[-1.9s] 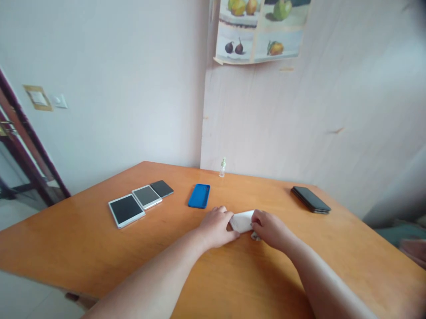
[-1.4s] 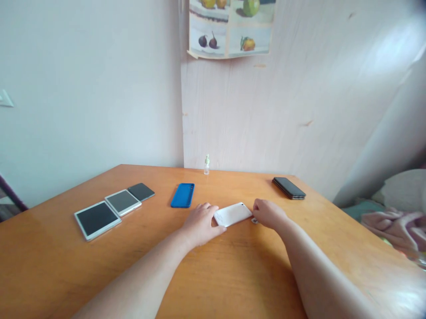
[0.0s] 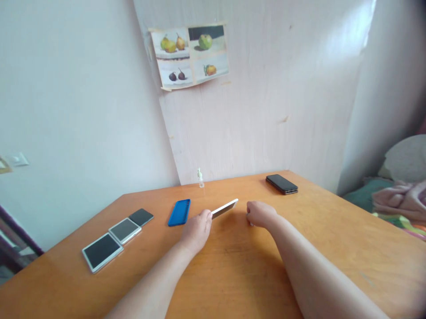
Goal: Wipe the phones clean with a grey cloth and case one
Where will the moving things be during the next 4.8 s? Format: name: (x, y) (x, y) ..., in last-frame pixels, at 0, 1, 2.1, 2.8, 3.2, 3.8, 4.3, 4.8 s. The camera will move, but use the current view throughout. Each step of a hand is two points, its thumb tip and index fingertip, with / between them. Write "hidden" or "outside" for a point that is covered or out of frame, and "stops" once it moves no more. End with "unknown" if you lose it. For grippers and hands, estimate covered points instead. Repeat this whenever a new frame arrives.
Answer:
white smartphone: (223, 210) (232, 205) stops
blue phone case: (180, 212) (180, 212) (182, 209) (207, 246) (211, 240) stops
small grey cloth: (251, 223) hidden (241, 229) (236, 210) (221, 229) (229, 224) (216, 227) (226, 222)
left hand: (211, 216)/(211, 221) (225, 206)/(221, 207) (181, 218)/(181, 223) (197, 258)/(193, 236) (210, 261)/(202, 226) (208, 258)/(200, 235) stops

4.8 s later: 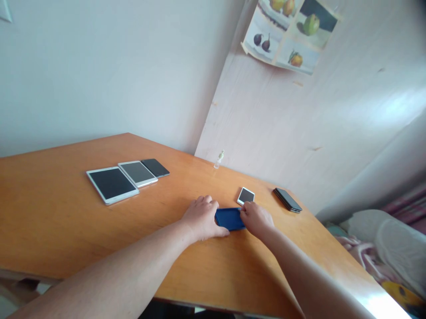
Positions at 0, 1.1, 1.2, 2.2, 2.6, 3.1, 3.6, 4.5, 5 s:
blue phone case: (231, 219) (222, 215) (225, 218) (230, 218) (231, 219) (223, 215) (225, 220) (227, 218) (225, 215)
small grey cloth: (242, 210) (231, 219) (230, 220) (237, 223) (239, 217) (225, 224) (225, 212) (230, 216) (226, 219)
right hand: (242, 211)/(241, 215) (231, 222)/(227, 227) (235, 221)/(232, 223) (244, 226)/(238, 226) (243, 217)/(238, 218) (231, 223)/(226, 224) (228, 210)/(230, 211) (237, 218)/(233, 218) (235, 219)/(232, 220)

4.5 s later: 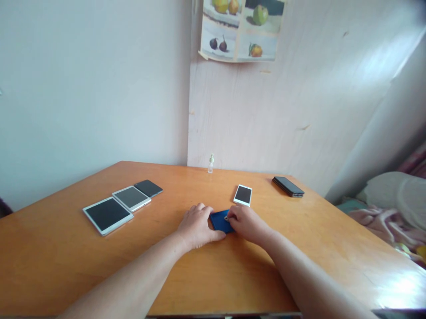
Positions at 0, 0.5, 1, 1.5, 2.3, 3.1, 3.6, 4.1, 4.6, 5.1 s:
blue phone case: (224, 221) (222, 218) (225, 221) (230, 219) (236, 209) (228, 204) (227, 206) (226, 208) (230, 208) (222, 205)
small grey cloth: (228, 218) (224, 222) (227, 212) (235, 206) (250, 195) (224, 209) (232, 206) (230, 205) (247, 195) (241, 208)
left hand: (225, 236)/(215, 216) (224, 236)/(216, 216) (224, 236)/(216, 216) (224, 235)/(217, 215) (223, 214)/(220, 220) (222, 210)/(218, 217) (221, 212)/(220, 217) (221, 213)/(221, 218) (219, 206)/(217, 211) (213, 203)/(211, 206)
right hand: (235, 218)/(231, 219) (233, 220)/(231, 221) (232, 211)/(231, 213) (243, 215)/(243, 217) (252, 193)/(251, 195) (229, 205)/(226, 208) (235, 202)/(232, 205) (235, 202)/(233, 206) (251, 192)/(249, 195) (242, 205)/(243, 208)

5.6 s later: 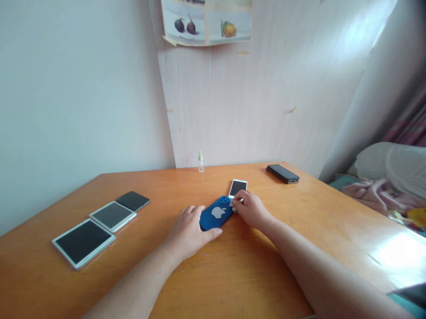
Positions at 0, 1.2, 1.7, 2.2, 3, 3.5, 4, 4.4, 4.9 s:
blue phone case: (216, 214) (220, 219) (218, 223) (214, 230) (223, 221) stops
small grey cloth: (234, 206) (230, 203) hidden hidden (233, 211) (245, 208) (242, 210) (232, 217) (230, 209)
left hand: (216, 228)/(207, 210) (218, 239)/(211, 218) (219, 240)/(213, 215) (223, 242)/(211, 204) (224, 245)/(213, 207) (222, 244)/(214, 214) stops
right hand: (236, 202)/(235, 204) (232, 207)/(228, 209) (223, 212)/(216, 212) (216, 218)/(213, 222) (231, 213)/(230, 216) (246, 211)/(246, 212) (243, 213)/(244, 216) (234, 217)/(232, 219) (233, 210)/(228, 211)

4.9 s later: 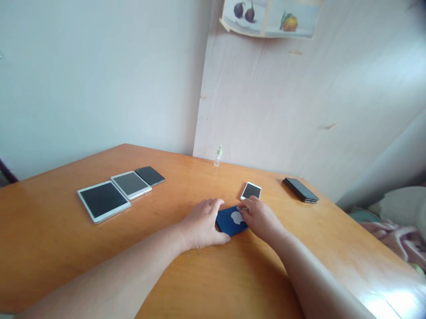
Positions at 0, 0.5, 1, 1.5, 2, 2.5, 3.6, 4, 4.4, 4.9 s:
blue phone case: (234, 220) (237, 218) (241, 205) (239, 204) (240, 203) (237, 204) (233, 216) (244, 211) (230, 219) (231, 214)
small grey cloth: (241, 209) (276, 212) (297, 193) (301, 193) (305, 194) (294, 194) (266, 200) (257, 204) (247, 209) (281, 195)
left hand: (227, 239)/(225, 206) (227, 237)/(226, 217) (229, 211)/(225, 216) (228, 210)/(224, 216) (228, 209)/(223, 216) (228, 207)/(223, 215) (229, 235)/(224, 205) (230, 238)/(227, 208) (231, 239)/(227, 206) (222, 229)/(220, 206)
right hand: (244, 211)/(239, 211) (260, 215)/(257, 215) (259, 198)/(257, 200) (253, 196)/(250, 198) (255, 194)/(251, 195) (250, 196)/(246, 195) (249, 204)/(246, 202) (227, 219)/(221, 220) (243, 216)/(237, 216) (264, 200)/(262, 202)

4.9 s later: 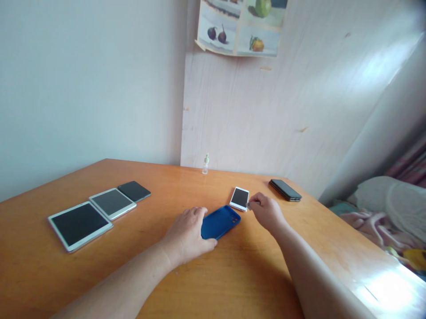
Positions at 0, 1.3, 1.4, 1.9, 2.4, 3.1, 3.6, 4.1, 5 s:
white smartphone: (240, 198) (236, 195) (237, 195) (234, 193) (219, 208) (211, 212) (210, 214) (214, 218) (215, 217)
blue phone case: (220, 222) (215, 220) (215, 219) (215, 220) (216, 220) (217, 234) (216, 235) (219, 237) (216, 226)
small grey cloth: (251, 204) (236, 229) stops
left hand: (212, 240)/(209, 216) (215, 236)/(210, 224) (215, 236)/(210, 224) (216, 236)/(210, 226) (215, 240)/(211, 233) (210, 238)/(207, 241) (207, 240)/(206, 245) (204, 227)/(205, 231) (205, 222)/(207, 215)
right hand: (252, 205)/(250, 207) (235, 202)/(245, 185) (236, 199)/(246, 185) (241, 188)/(233, 192) (223, 210)/(231, 195) (211, 220)/(218, 221) (210, 220)/(218, 220) (219, 216)/(221, 214) (220, 222)/(227, 211)

